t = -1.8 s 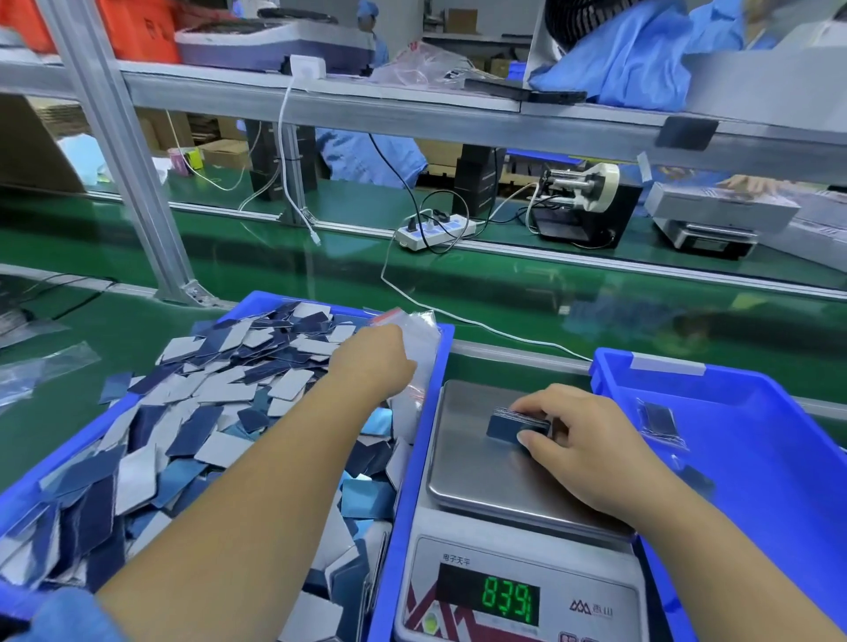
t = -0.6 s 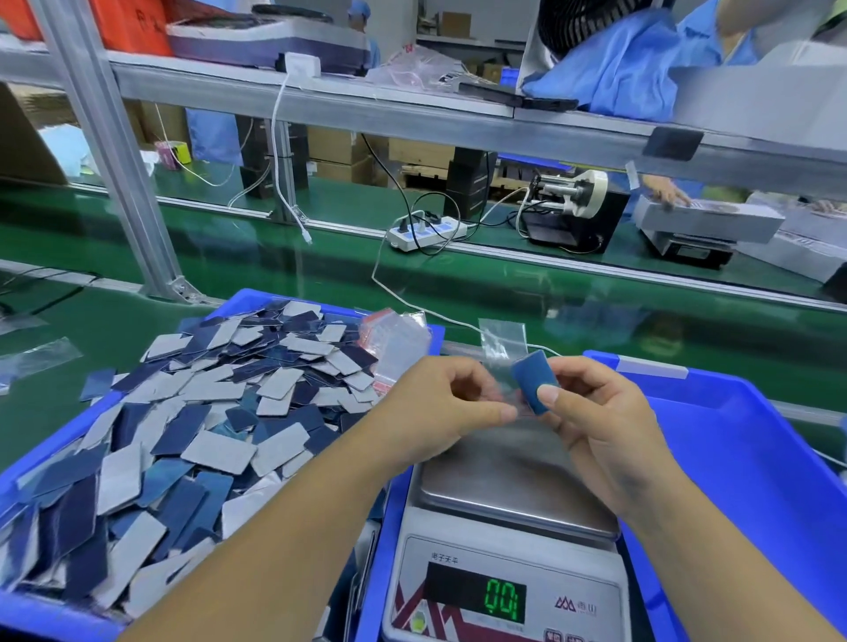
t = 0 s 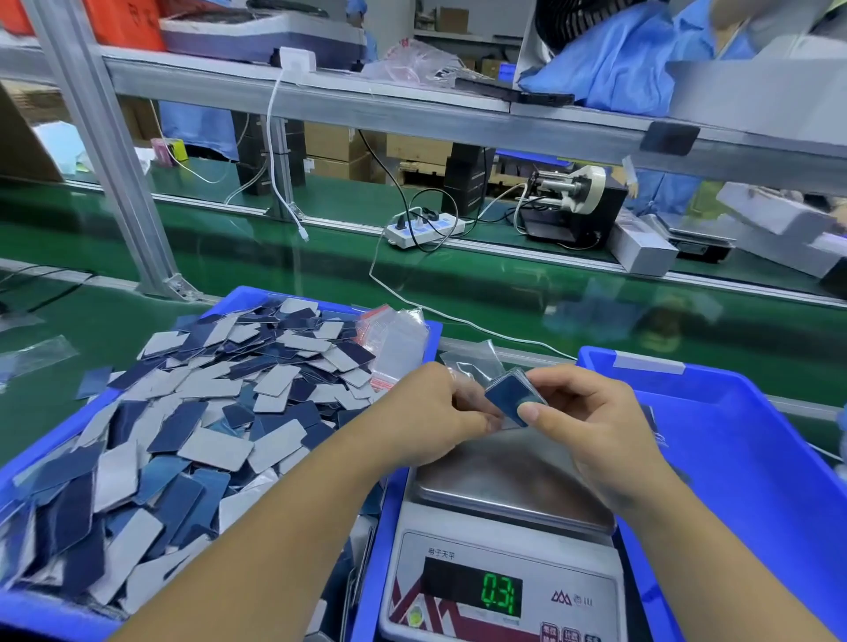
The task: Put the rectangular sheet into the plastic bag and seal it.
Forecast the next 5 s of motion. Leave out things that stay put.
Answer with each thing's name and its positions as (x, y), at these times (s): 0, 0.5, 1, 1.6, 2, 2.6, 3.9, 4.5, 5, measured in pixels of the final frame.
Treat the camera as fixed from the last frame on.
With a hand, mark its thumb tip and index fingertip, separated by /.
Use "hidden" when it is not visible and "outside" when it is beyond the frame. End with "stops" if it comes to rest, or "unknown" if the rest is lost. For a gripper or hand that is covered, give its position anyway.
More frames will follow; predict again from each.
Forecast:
stack of blue and white rectangular sheets: (513, 396) (530, 379) (528, 380) (514, 396) (527, 385) (511, 405) (504, 375) (486, 375) (493, 386)
small clear zip bag: (476, 371) (453, 365) (458, 371) (457, 361) (471, 371) (473, 374) (473, 364) (482, 372) (488, 387)
left hand: (505, 417)/(509, 420) (482, 356)/(455, 392) (477, 386)/(484, 392) (487, 342)/(493, 376) (496, 367)/(500, 380) (505, 385)/(507, 374) (502, 387)/(495, 378) (524, 397)/(519, 379) (522, 402)/(521, 349)
right hand: (520, 410)/(515, 379) (533, 392)/(533, 369) (534, 392)/(532, 368) (519, 410)/(514, 379) (525, 396)/(523, 375) (512, 415)/(509, 384) (526, 397)/(534, 385) (521, 397)/(523, 381) (523, 399)/(528, 380)

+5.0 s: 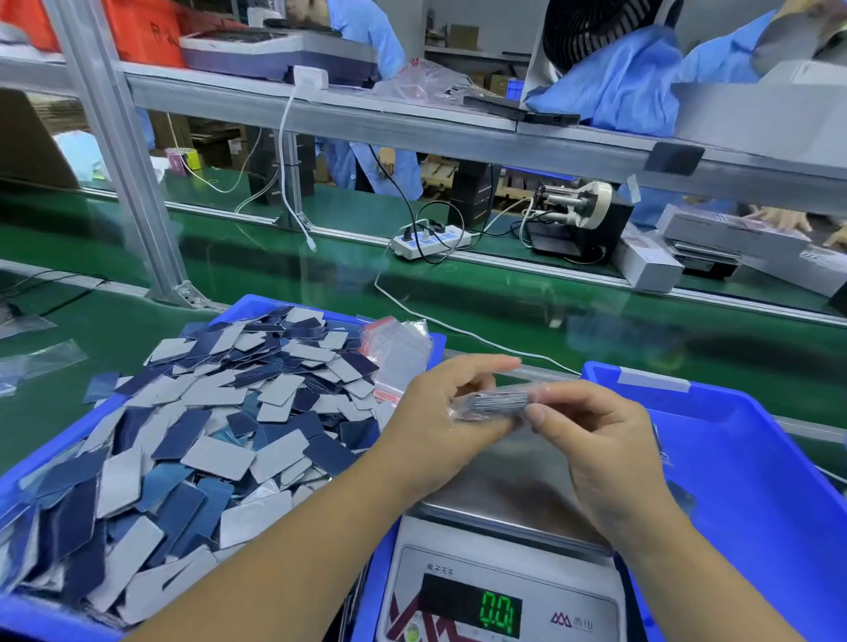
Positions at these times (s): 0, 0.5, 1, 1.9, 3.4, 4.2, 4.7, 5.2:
stack of blue and white rectangular sheets: (495, 401) (515, 420) (508, 400) (513, 441) (500, 453) (498, 459) stops
small clear zip bag: (490, 402) (512, 424) (508, 397) (513, 431) (501, 444) (498, 453) stops
left hand: (524, 418)/(523, 365) (482, 428)/(524, 394) (512, 410)/(511, 393) (503, 410)/(506, 398) (513, 415)/(505, 424) (518, 421)/(514, 431) stops
right hand: (524, 415)/(530, 396) (538, 410)/(553, 414) (520, 409)/(532, 398) (532, 406)/(545, 402) (515, 421)/(539, 406) (510, 427)/(532, 416) (512, 425)/(535, 414) (521, 430)/(534, 417)

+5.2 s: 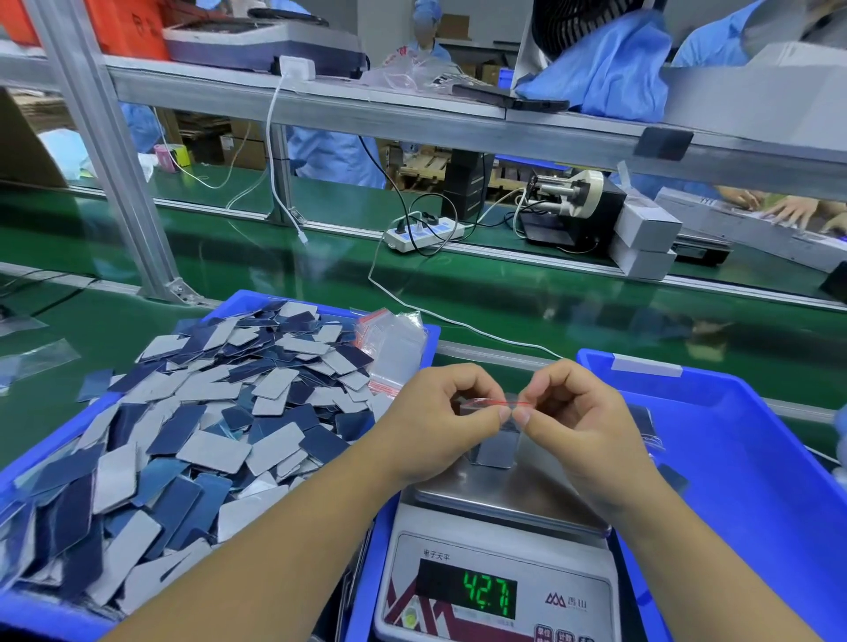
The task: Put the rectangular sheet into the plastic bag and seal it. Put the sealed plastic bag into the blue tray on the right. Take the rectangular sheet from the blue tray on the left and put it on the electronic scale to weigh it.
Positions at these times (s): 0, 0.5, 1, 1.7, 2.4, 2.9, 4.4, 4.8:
stack of blue and white rectangular sheets: (496, 449) (501, 446) (507, 434) hidden hidden hidden hidden hidden
small clear zip bag: (496, 438) (501, 437) (508, 423) hidden hidden hidden hidden hidden
left hand: (508, 409)/(506, 413) (503, 412)/(498, 408) (507, 405)/(507, 404) (318, 368)/(321, 381) (298, 358)/(298, 371) (296, 357)/(298, 369) (308, 380)/(297, 344) (284, 354)/(286, 340)
right hand: (513, 416)/(526, 403) (516, 418)/(558, 412) (531, 406)/(548, 396) (557, 416)/(553, 426) (268, 470)/(332, 435) (275, 455)/(326, 425) (312, 388)/(315, 355) (314, 405)/(319, 372)

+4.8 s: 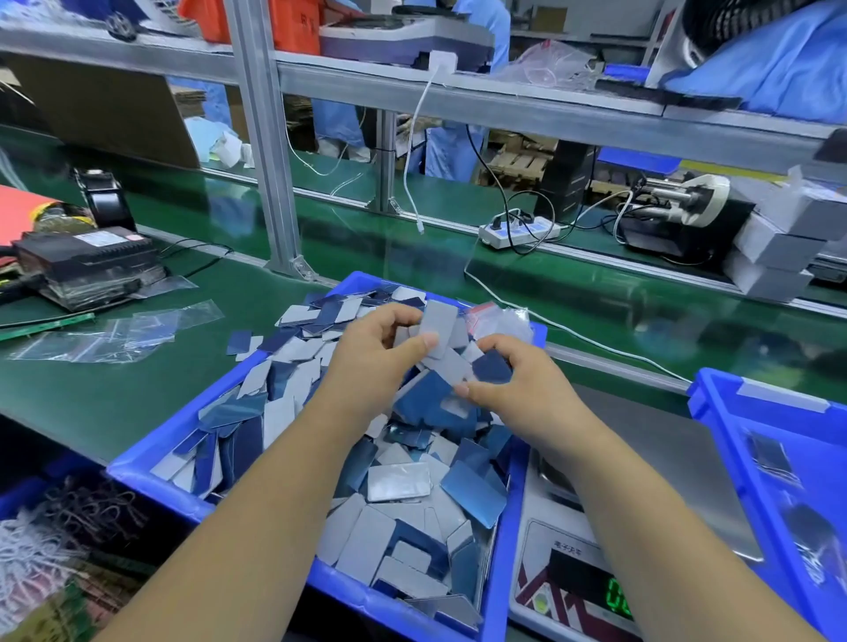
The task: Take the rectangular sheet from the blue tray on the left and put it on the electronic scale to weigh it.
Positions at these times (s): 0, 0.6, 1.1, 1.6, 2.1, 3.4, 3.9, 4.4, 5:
bunch of blue and white rectangular sheets: (442, 344) (401, 307) (564, 317) (629, 409) (618, 433) (616, 433) (625, 438) (612, 403) (633, 428)
left hand: (433, 333)/(431, 321) (394, 302)/(383, 278) (544, 307)/(544, 289) (607, 402)/(612, 368) (583, 368)/(615, 370) (601, 423)/(579, 396) (602, 440)/(593, 417) (588, 411)/(594, 402) (614, 434)/(629, 417)
right hand: (451, 384)/(460, 354) (442, 395)/(460, 344) (550, 371)/(550, 349) (643, 422)/(660, 401) (651, 420)/(667, 412) (648, 438)/(668, 433) (653, 451)/(678, 451) (677, 425)/(688, 418) (638, 437)/(641, 417)

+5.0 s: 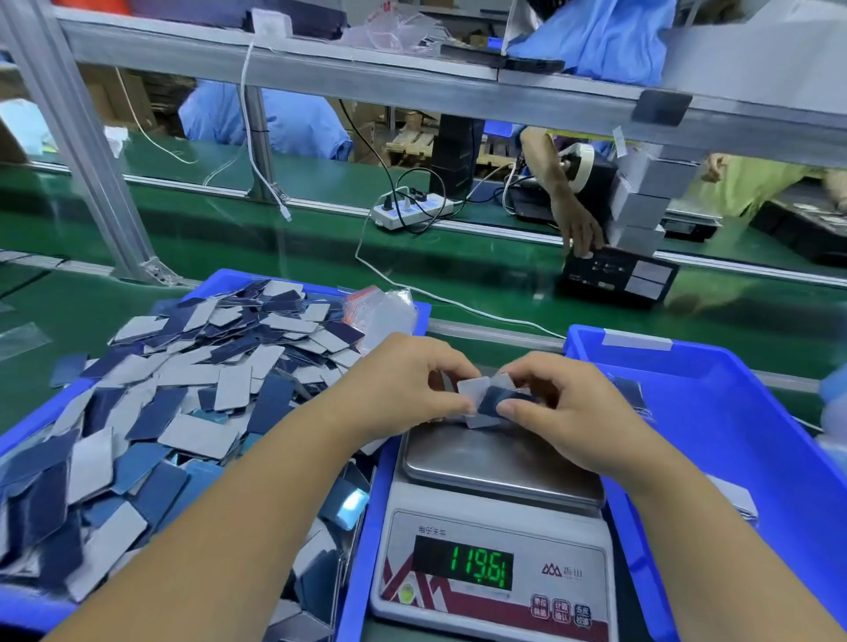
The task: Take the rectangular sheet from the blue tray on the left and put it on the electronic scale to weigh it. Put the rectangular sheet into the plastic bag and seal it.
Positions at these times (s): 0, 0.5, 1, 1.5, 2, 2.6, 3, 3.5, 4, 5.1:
bunch of blue and white rectangular sheets: (487, 398) (491, 382) (492, 385) (502, 381) (497, 384) (490, 388) (475, 388) (498, 370) (491, 383) (484, 381)
left hand: (473, 406)/(483, 388) (456, 375)/(477, 335) (469, 392)/(482, 331) (462, 390)/(495, 328) (442, 362)/(464, 361) (469, 359)/(465, 380) (452, 349)/(449, 376) (457, 361)/(475, 344) (469, 367)/(485, 362) (372, 339)/(375, 336)
right hand: (497, 405)/(493, 386) (496, 394)/(498, 385) (494, 398)/(483, 360) (516, 391)/(486, 368) (502, 398)/(484, 376) (495, 410)/(474, 365) (483, 402)/(472, 375) (504, 378)/(491, 364) (499, 388)/(479, 362) (498, 384)/(476, 362)

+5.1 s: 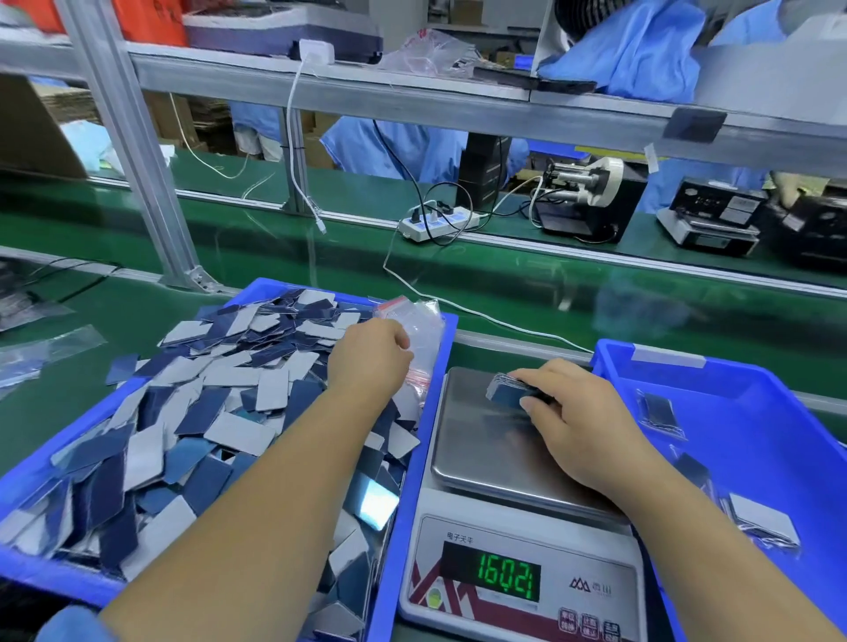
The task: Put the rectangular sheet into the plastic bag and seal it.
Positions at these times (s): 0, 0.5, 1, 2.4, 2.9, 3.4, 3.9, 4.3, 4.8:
bunch of blue and white rectangular sheets: (512, 392) (523, 363) (544, 349) (524, 396) (524, 371) (517, 371) (523, 362) (505, 376) (490, 355)
small clear zip bag: hidden (494, 365) (508, 352) (462, 355) (454, 350) (466, 347) (475, 349) (480, 360) (472, 348)
left hand: (401, 347)/(404, 345) (508, 370)/(505, 365) (504, 334)/(490, 392) (476, 371)/(482, 375) (479, 335)/(482, 362) (479, 326)/(475, 344) (500, 349)/(510, 360) (511, 392)/(516, 379) (510, 378)/(506, 361)
right hand: (526, 395)/(504, 373) (529, 377)/(515, 349) (547, 360)/(539, 329) (528, 397)/(512, 384) (528, 376)/(514, 357) (523, 377)/(509, 351) (524, 370)/(517, 352) (506, 386)/(520, 348) (515, 384)/(520, 376)

